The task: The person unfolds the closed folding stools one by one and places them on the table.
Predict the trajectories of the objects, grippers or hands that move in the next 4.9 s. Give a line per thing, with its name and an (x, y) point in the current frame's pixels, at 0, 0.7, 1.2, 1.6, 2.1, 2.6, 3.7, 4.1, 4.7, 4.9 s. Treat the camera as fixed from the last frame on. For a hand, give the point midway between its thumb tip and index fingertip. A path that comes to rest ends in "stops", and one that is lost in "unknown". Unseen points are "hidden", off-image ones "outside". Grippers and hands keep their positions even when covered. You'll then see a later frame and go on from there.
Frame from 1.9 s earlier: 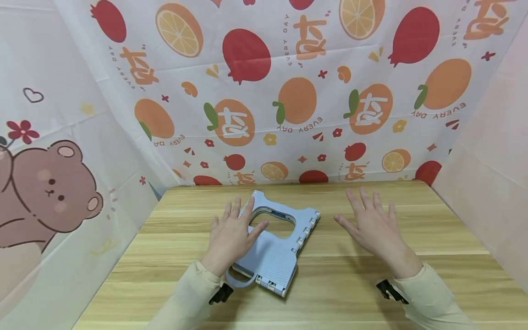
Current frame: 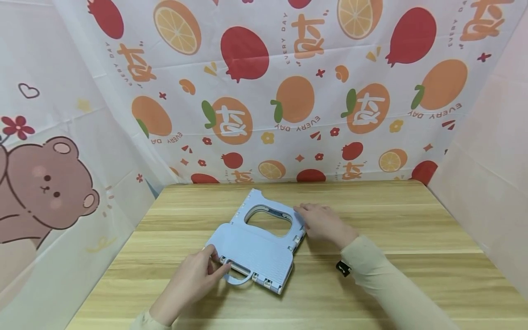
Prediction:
light blue plastic folding stool: (262, 241) (262, 241) (261, 241) (262, 239) (268, 236) (277, 236) (289, 236) (289, 236) (288, 235) (287, 232)
left hand: (211, 268) (210, 276) (211, 273) (209, 265) (213, 247) (222, 232) (232, 232) (238, 241) (240, 238) (238, 235)
right hand: (286, 217) (282, 224) (284, 225) (290, 229) (299, 239) (306, 256) (315, 260) (315, 261) (313, 260) (311, 257)

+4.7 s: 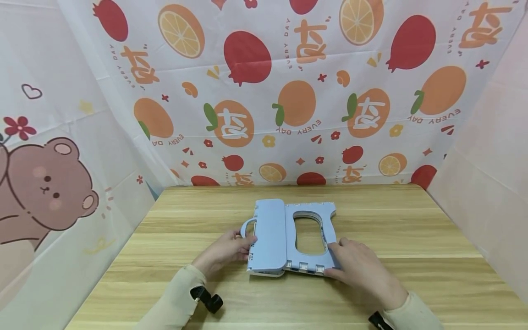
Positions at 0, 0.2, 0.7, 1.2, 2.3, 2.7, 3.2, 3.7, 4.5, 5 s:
light blue plastic folding stool: (290, 237) (288, 235) (285, 230) (283, 225) (291, 214) (294, 211) (298, 210) stops
left hand: (241, 241) (239, 238) (236, 224) (235, 211) (259, 191) (267, 188) (275, 184) (277, 189) (288, 236) (287, 237)
right hand: (314, 263) (312, 260) (305, 258) (300, 255) (290, 253) (289, 254) stops

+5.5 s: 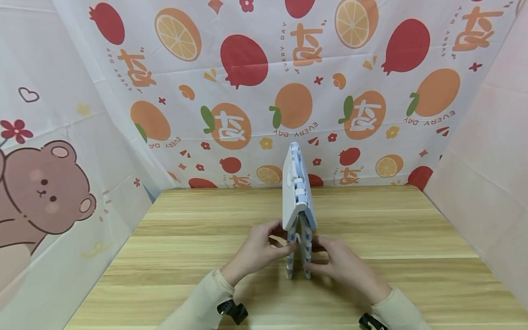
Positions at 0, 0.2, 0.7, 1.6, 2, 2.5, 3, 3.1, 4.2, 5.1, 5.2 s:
left hand: (281, 240) (278, 241) (272, 242) (264, 243) (260, 244) (258, 245) (258, 245) (256, 241) (264, 184) unknown
right hand: (289, 255) (291, 255) (294, 255) (303, 257) (306, 256) (306, 256) (304, 256) (305, 254) (293, 181) unknown

